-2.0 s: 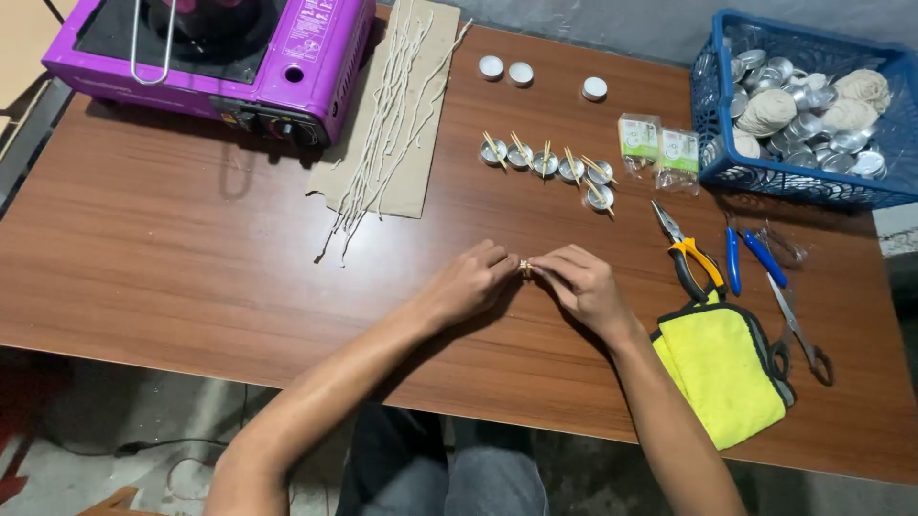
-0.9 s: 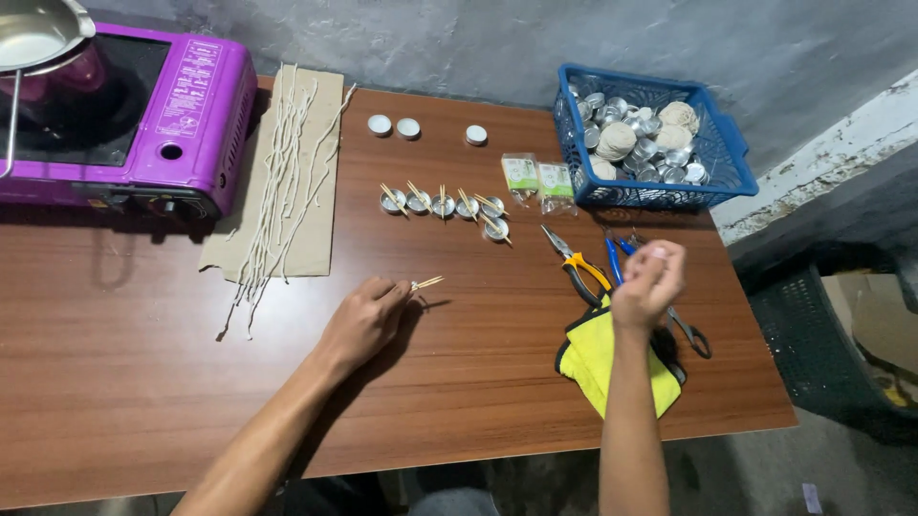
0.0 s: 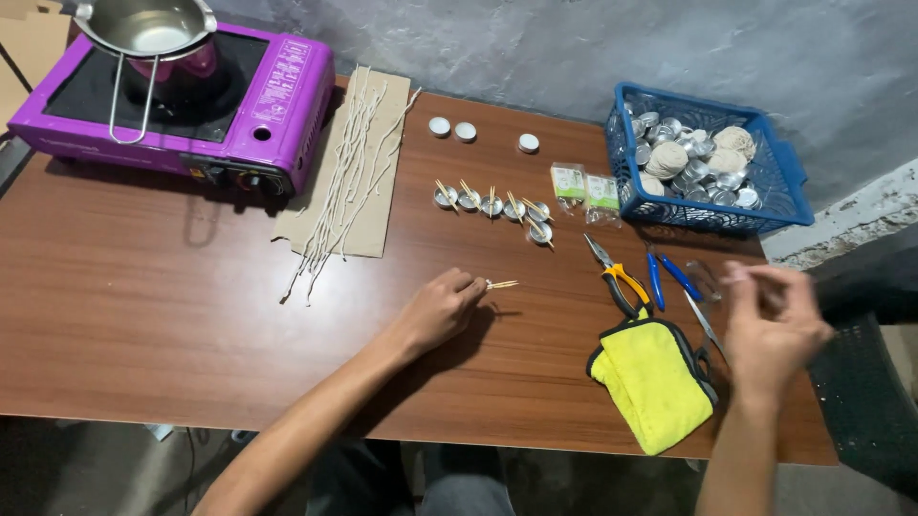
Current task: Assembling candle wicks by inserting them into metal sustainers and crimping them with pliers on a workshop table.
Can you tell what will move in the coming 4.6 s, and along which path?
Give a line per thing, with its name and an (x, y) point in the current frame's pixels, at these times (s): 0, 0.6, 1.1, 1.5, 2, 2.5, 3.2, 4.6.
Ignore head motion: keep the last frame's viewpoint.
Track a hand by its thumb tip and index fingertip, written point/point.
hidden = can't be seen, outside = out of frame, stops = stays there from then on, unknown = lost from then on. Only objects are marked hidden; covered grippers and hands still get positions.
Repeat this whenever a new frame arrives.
pair of wooden toothpicks clamping a wick: (492, 285) (502, 291) (498, 288) (497, 287) (499, 287) (503, 288) (502, 286) (508, 298)
coil of thin copper wire: (701, 280) (672, 309) (665, 310) (669, 308) (665, 306) (665, 311) (661, 309) (669, 308)
left hand: (482, 299)/(480, 292) (489, 305)/(492, 300) (484, 302)/(488, 300) (484, 296)/(484, 298) (487, 297)/(488, 297) (493, 301)/(495, 295) (492, 298)/(492, 298) (494, 302)/(501, 296)
right hand: (736, 271)/(751, 263) (521, 294)/(529, 289) (523, 295)/(529, 280) (529, 292)/(528, 285) (522, 296)/(521, 284) (526, 294)/(526, 285) (537, 288)/(542, 275) (512, 304)/(511, 291)

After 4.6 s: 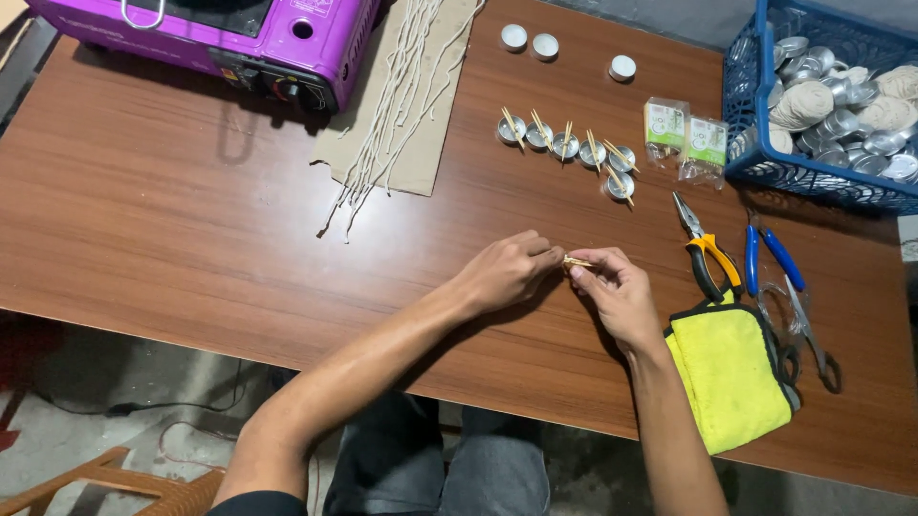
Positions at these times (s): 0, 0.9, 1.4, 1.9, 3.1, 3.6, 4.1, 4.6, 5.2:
pair of wooden toothpicks clamping a wick: (568, 261) (567, 260) (570, 261) (570, 259) (562, 231) stops
left hand: (551, 264)/(560, 257) (552, 269)/(561, 265) (554, 270)/(560, 267) (554, 266)/(561, 265) (549, 242)/(551, 240) stops
right hand: (571, 268)/(572, 253) (583, 261)/(576, 256) (582, 265)/(577, 262) (582, 265)/(576, 264) (568, 238)/(562, 239) (565, 242)/(561, 238) (561, 248)/(558, 230) (559, 239)/(556, 233) (561, 239)/(560, 233)

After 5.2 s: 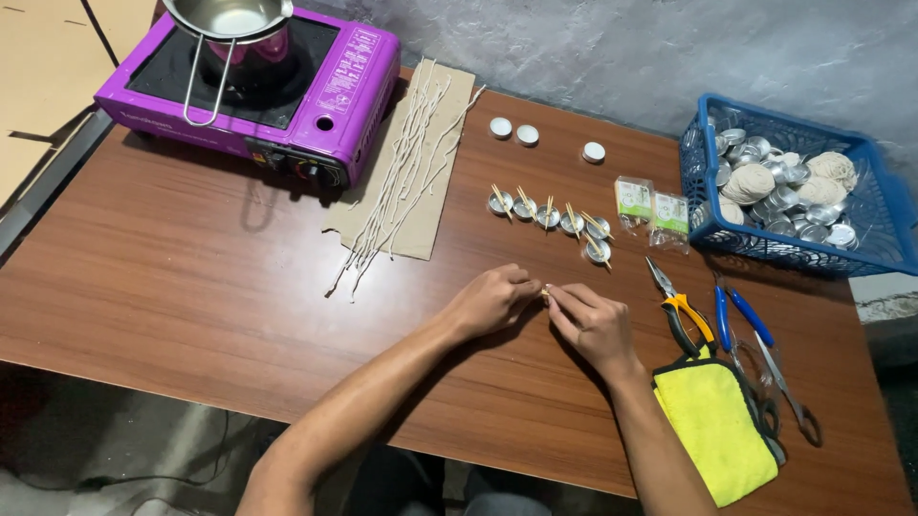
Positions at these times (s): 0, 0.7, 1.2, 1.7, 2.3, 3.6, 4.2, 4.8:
pair of wooden toothpicks clamping a wick: (545, 291) (547, 290) (545, 287) (544, 285) (543, 282) (542, 292) (542, 317) (544, 310)
left hand: (534, 297)/(538, 301) (534, 296)/(537, 297) (533, 299)/(538, 294) (534, 290)/(542, 289) (535, 286)/(544, 287) (533, 293)/(546, 294) (529, 316)/(537, 323) (534, 314)/(535, 318)
right hand: (548, 300)/(547, 294) (552, 298)/(551, 294) (552, 302)/(551, 299) (556, 298)/(554, 296) (559, 299)/(557, 291) (550, 297)/(547, 292) (552, 311)/(548, 309) (553, 321)/(559, 311)

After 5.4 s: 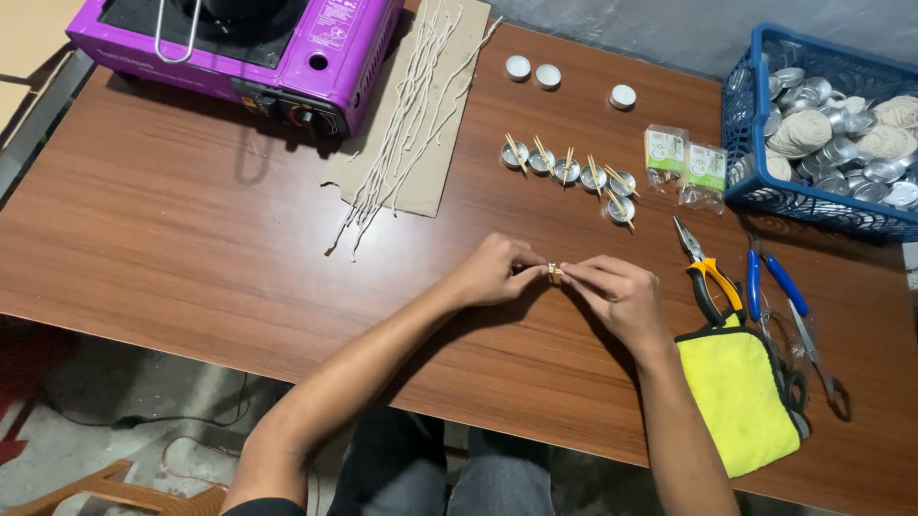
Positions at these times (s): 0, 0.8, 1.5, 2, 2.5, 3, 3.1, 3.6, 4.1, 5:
pair of wooden toothpicks clamping a wick: (554, 269) (557, 262) (561, 268) (567, 272) (565, 280) (560, 272) (561, 267) (554, 251) (548, 250) (549, 262)
left hand: (543, 272)/(553, 271) (548, 259)/(541, 268) (561, 261)/(546, 279) (548, 275)/(543, 273) (534, 282)/(542, 280) (550, 285)/(542, 281) (551, 270)/(538, 279) (552, 252)/(544, 276) (542, 254)/(533, 265) (542, 267)/(533, 276)
right hand: (562, 275)/(557, 271) (571, 271)/(565, 268) (569, 277)/(561, 270) (575, 284)/(565, 272) (573, 290)/(562, 280) (569, 277)/(568, 271) (571, 274)/(571, 269) (560, 274)/(554, 268) (553, 281)/(547, 277) (560, 296)/(551, 292)

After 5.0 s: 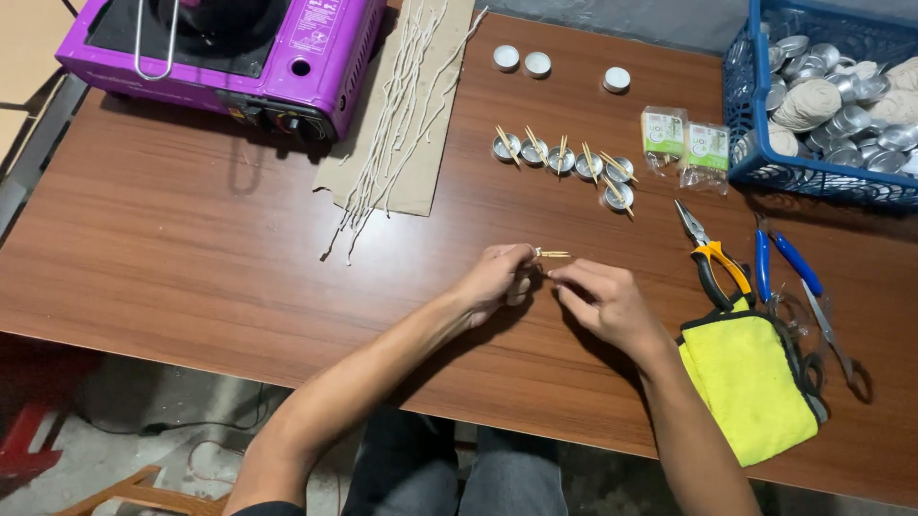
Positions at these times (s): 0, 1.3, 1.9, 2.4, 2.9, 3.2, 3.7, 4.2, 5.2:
pair of wooden toothpicks clamping a wick: (544, 254) (540, 253) (558, 283) (539, 250) (547, 248) (548, 247) (552, 250) (556, 256) (557, 258)
coil of thin copper wire: (793, 318) (782, 307) (783, 308) (784, 306) (776, 295) (781, 302) stops
blue-handled wire cutters: (775, 254) (775, 254) (775, 254) (775, 254) (775, 254) (775, 254) (766, 243) outside (609, 286)
left hand: (538, 259)/(528, 268) (536, 257)/(525, 266) (549, 286)/(530, 294) (533, 254)/(528, 269) (540, 253)/(529, 271) (541, 256)/(534, 272) (548, 255)/(538, 278) (549, 257)/(539, 282) (548, 260)/(546, 283)
right hand: (557, 287)/(547, 284) (551, 286)/(540, 281) (578, 255)/(574, 255) (566, 277)/(560, 275) (559, 284)/(554, 276) (648, 259)/(642, 235) (753, 248)/(770, 250) outside (590, 288)/(618, 291)

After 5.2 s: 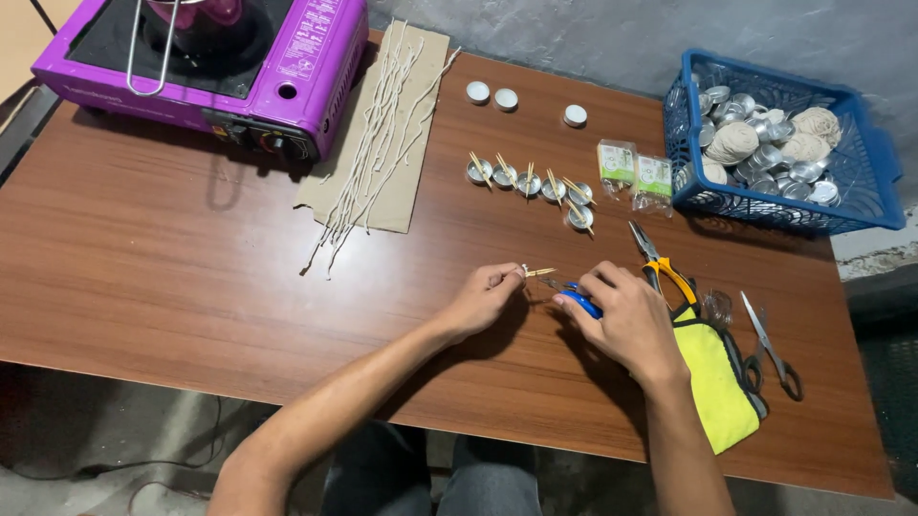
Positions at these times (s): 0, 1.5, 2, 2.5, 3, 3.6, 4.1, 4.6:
coil of thin copper wire: (716, 308) (716, 308) (716, 308) (716, 308) (716, 308) (797, 288) (852, 286) (740, 265)
blue-handled wire cutters: (577, 297) (568, 295) (651, 247) (785, 275) (773, 285) stops
right hand: (559, 299)/(585, 302) (551, 298)/(590, 306) (629, 250)/(663, 263) (769, 277)/(784, 283) (745, 275)/(765, 286) (805, 280)/(806, 268) (870, 290)/(879, 276) (747, 249)/(775, 248)

